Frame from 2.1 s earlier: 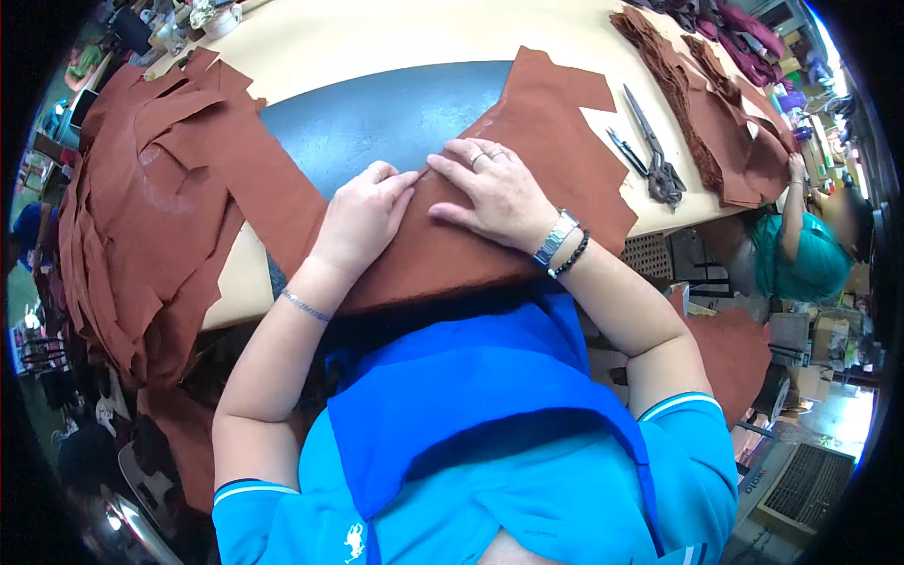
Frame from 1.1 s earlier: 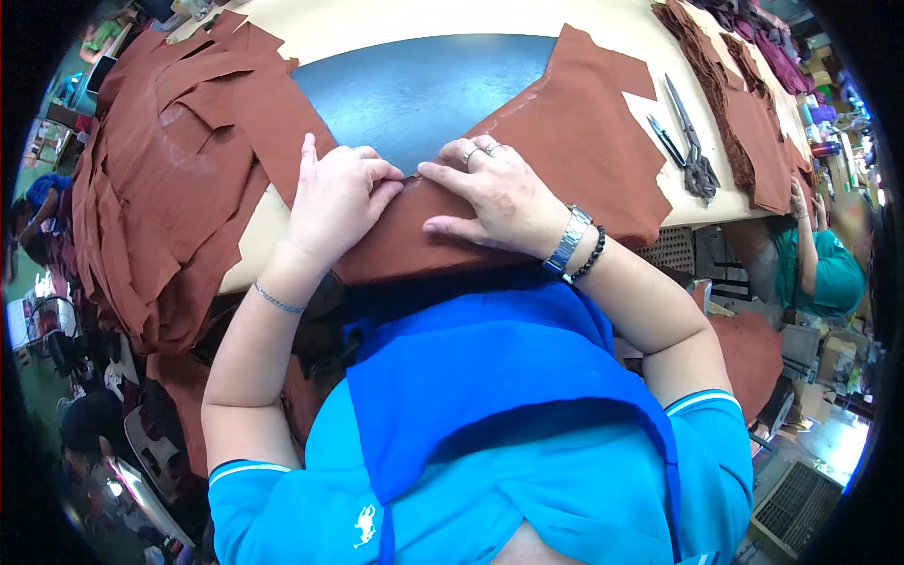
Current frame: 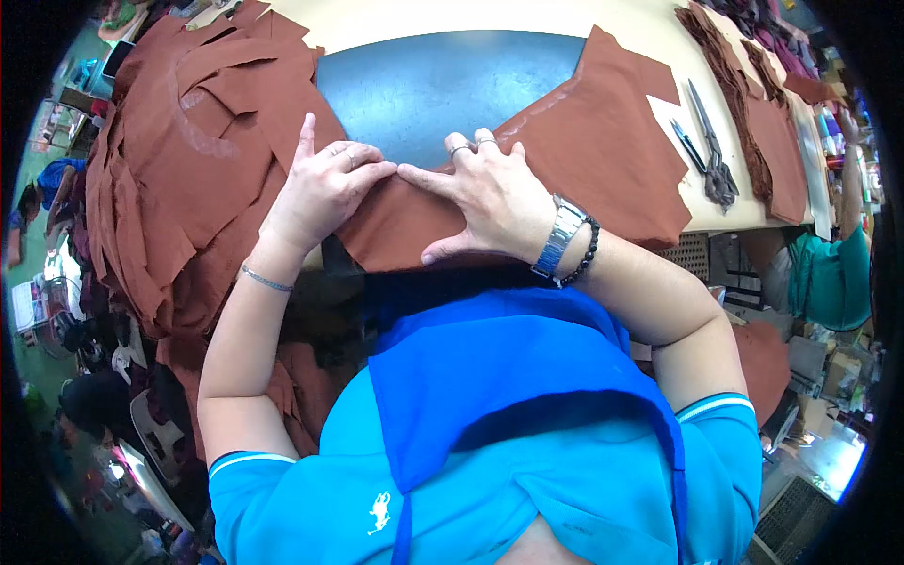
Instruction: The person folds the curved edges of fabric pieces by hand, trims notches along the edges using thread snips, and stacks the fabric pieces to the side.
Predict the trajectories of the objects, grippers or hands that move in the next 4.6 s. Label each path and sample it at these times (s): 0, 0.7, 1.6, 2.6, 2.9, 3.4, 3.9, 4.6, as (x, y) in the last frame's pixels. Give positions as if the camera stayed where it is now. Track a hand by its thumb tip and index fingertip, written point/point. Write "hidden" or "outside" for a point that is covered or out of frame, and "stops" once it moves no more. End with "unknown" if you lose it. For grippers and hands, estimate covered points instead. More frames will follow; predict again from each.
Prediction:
brown fabric piece: (473, 205) (464, 201) (110, 461) hidden hidden hidden hidden hidden
brown fabric piece: hidden hidden hidden (174, 157) (150, 95) (499, 93) (484, 91) (482, 67)
left hand: (370, 172)/(385, 168) (388, 243)/(368, 235) (89, 405)/(92, 409) (187, 112)/(162, 117) (159, 90)/(159, 79) (441, 189)/(430, 126) (331, 179)/(300, 178) (259, 85)/(321, 69)
right hand: (430, 256)/(412, 165) (453, 212)/(458, 147) (500, 148)/(498, 118) (502, 148)/(507, 119) (504, 145)/(509, 117) (600, 87)/(623, 63) (618, 81)/(639, 69) (667, 38)/(635, 41)

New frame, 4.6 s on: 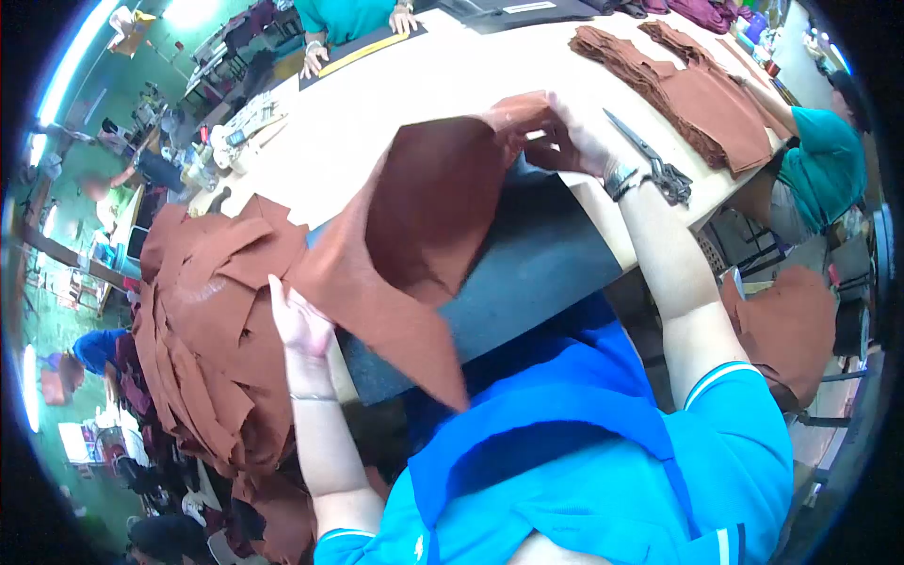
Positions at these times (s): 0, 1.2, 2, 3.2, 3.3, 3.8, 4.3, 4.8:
brown fabric piece: (417, 212) (448, 184) (440, 186) (422, 186) (422, 187) (424, 187) (425, 187) (427, 200)
black thread snips: hidden hidden (622, 165) (452, 268) (452, 269) (446, 271) (449, 272) (481, 239)
left hand: (268, 272)/(309, 248) (372, 269)/(369, 250) (403, 289)/(397, 268) (392, 292)/(392, 271) (392, 292)/(392, 270) (393, 292)/(392, 270) (393, 294)/(392, 271) (384, 334)/(366, 297)
right hand: (545, 99)/(526, 118) (634, 179)/(628, 152) (630, 169)/(628, 152) (437, 251)/(435, 278) (437, 253)/(435, 279) (432, 252)/(430, 278) (437, 254)/(436, 283) (458, 258)/(470, 233)

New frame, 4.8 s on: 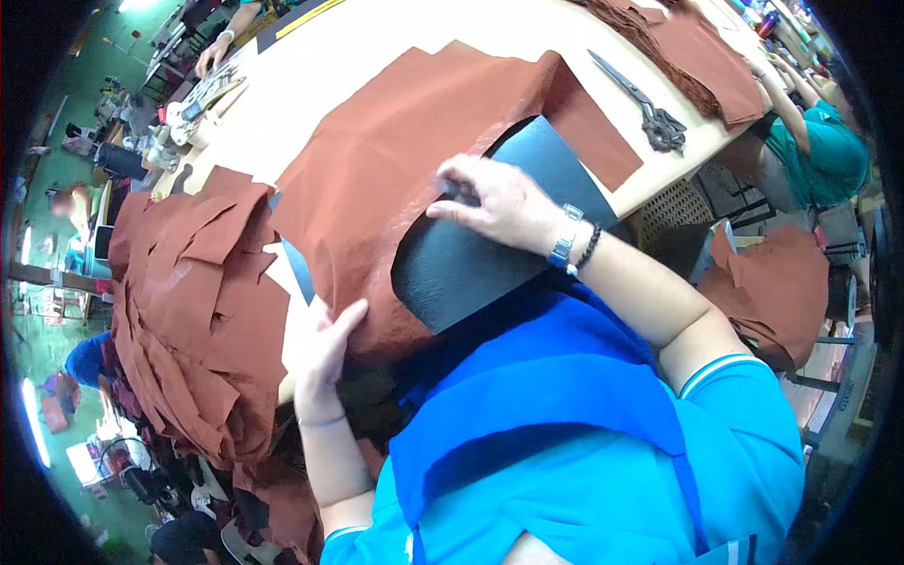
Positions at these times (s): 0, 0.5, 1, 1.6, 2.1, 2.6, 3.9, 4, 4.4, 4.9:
brown fabric piece: (395, 148) (362, 152) (353, 143) (346, 149) (345, 151) (342, 148) (409, 271) (419, 266) (435, 255) (431, 254)
black thread snips: (459, 188) (468, 174) (475, 162) (461, 160) (453, 160) (463, 155) hidden hidden (620, 104) (620, 104)
left hand: (358, 302)/(336, 263) (347, 152)/(345, 140) (420, 156)/(414, 155) (417, 155)/(413, 153) (417, 154)/(412, 154) (416, 156)/(412, 152) (453, 231)/(431, 175) (479, 217)/(458, 174) (487, 192)/(465, 173) (427, 183)/(442, 178)
right hand: (434, 210)/(446, 182) (410, 153)/(414, 158) (470, 140)/(454, 165) (456, 140)/(444, 163) (449, 138)/(437, 161) (465, 133)/(450, 158) (557, 98)/(535, 87) (556, 86)/(537, 75) (488, 166)/(475, 158) (505, 176)/(496, 173)

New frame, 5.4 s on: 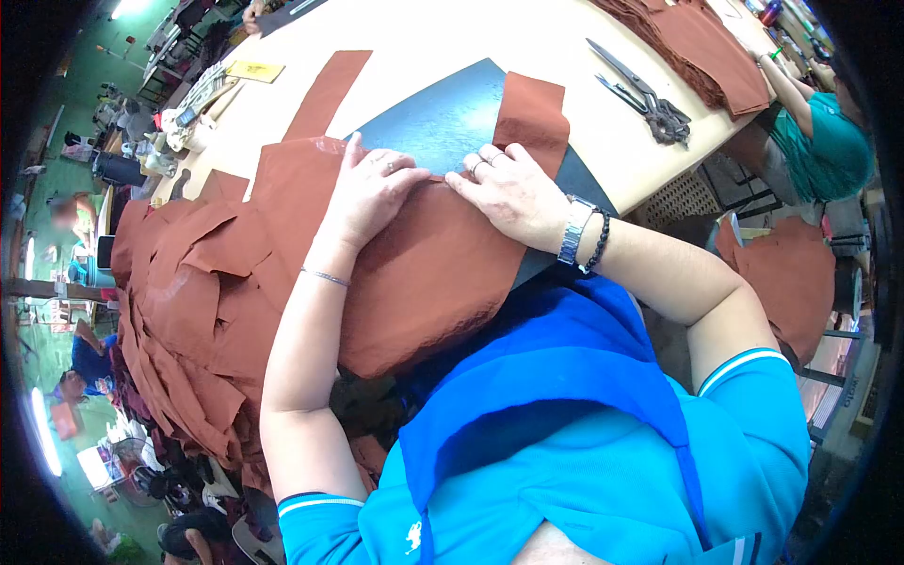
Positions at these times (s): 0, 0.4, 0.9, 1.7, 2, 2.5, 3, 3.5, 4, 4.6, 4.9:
brown fabric piece: (417, 254) (412, 251) (411, 251) (464, 230) (468, 247) (461, 253) (455, 271) (440, 277) (432, 282) (421, 286) (425, 282)
left hand: (405, 179)/(421, 175) (383, 174)/(398, 167) (385, 171)/(396, 165) (500, 307)/(455, 252) (418, 221)/(401, 193) (409, 232)/(412, 216) (404, 248)/(404, 233) (380, 282)/(380, 270) (357, 297)/(364, 287) (340, 300)/(346, 292) (339, 301)/(342, 287)
right hand: (478, 194)/(464, 176) (465, 195)/(446, 174) (473, 189)/(449, 175) (475, 129)/(458, 108) (463, 170)/(444, 152) (459, 263)/(423, 191) (433, 262)/(415, 217) (428, 300)/(400, 249) (417, 315)/(387, 267) (406, 328)/(368, 278) (413, 328)/(380, 270)

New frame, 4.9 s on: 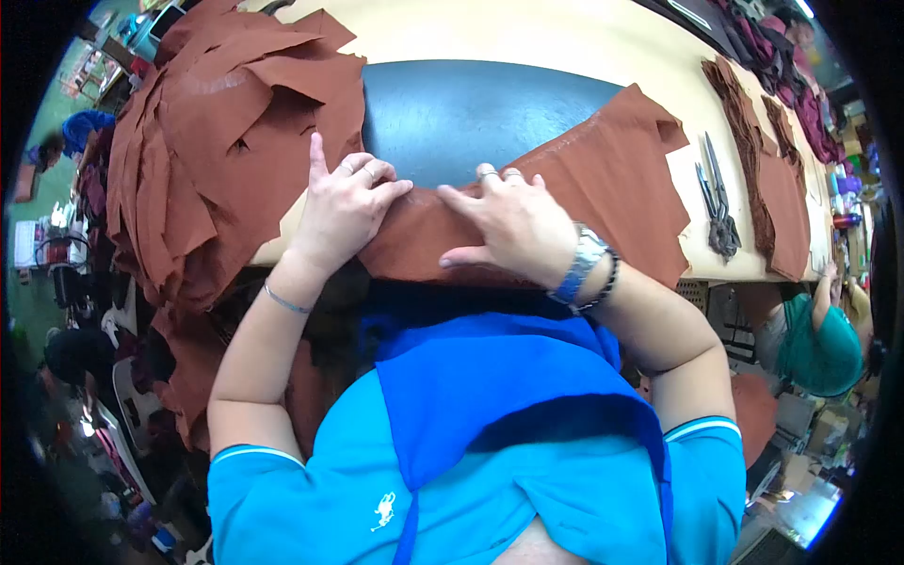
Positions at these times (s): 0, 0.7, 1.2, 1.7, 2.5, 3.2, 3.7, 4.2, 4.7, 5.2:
brown fabric piece: (487, 226) (386, 248) (125, 438) (175, 368) hidden hidden hidden hidden hidden hidden
brown fabric piece: hidden hidden hidden hidden hidden hidden hidden hidden (272, 156) (359, 165)
bunch of brown fabric pieces: (219, 134) (219, 134) (219, 134) (219, 134) (219, 134) (228, 123) (217, 69) (221, 107) stops
left hand: (392, 193)/(403, 182) (189, 250)/(208, 223) unknown
right hand: (452, 260)/(452, 189) (490, 183)/(500, 112) (526, 162)/(530, 127) (527, 163)/(531, 135) (528, 168)/(533, 143) (529, 167)/(533, 145) (530, 166)/(535, 146) (528, 168)/(531, 147) (527, 167)/(530, 145) (459, 185)/(456, 120)

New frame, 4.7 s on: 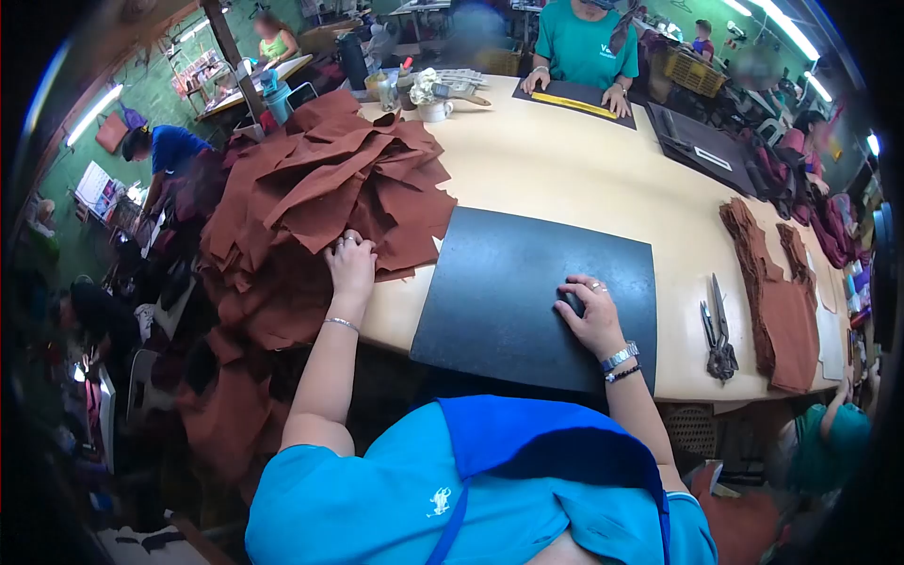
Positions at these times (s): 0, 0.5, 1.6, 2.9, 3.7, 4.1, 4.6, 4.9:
brown fabric piece: (374, 254) (449, 282) (543, 307) (559, 273) (576, 264) (584, 255) (556, 255) (562, 250)
black thread snips: (708, 323) (708, 323) (708, 323) (705, 314) (658, 306) (698, 344) (602, 334) (562, 328)
left hand: (377, 255)/(372, 244) (497, 298)/(502, 281) (515, 316)/(516, 309) (486, 287)/(480, 241) unknown
right hand: (561, 305)/(565, 289) (512, 311)/(517, 266) (578, 320)/(577, 287) (702, 319)/(709, 307) (654, 315)/(660, 304) (708, 342)/(708, 334) (592, 333)/(590, 329) (550, 328)/(547, 327)

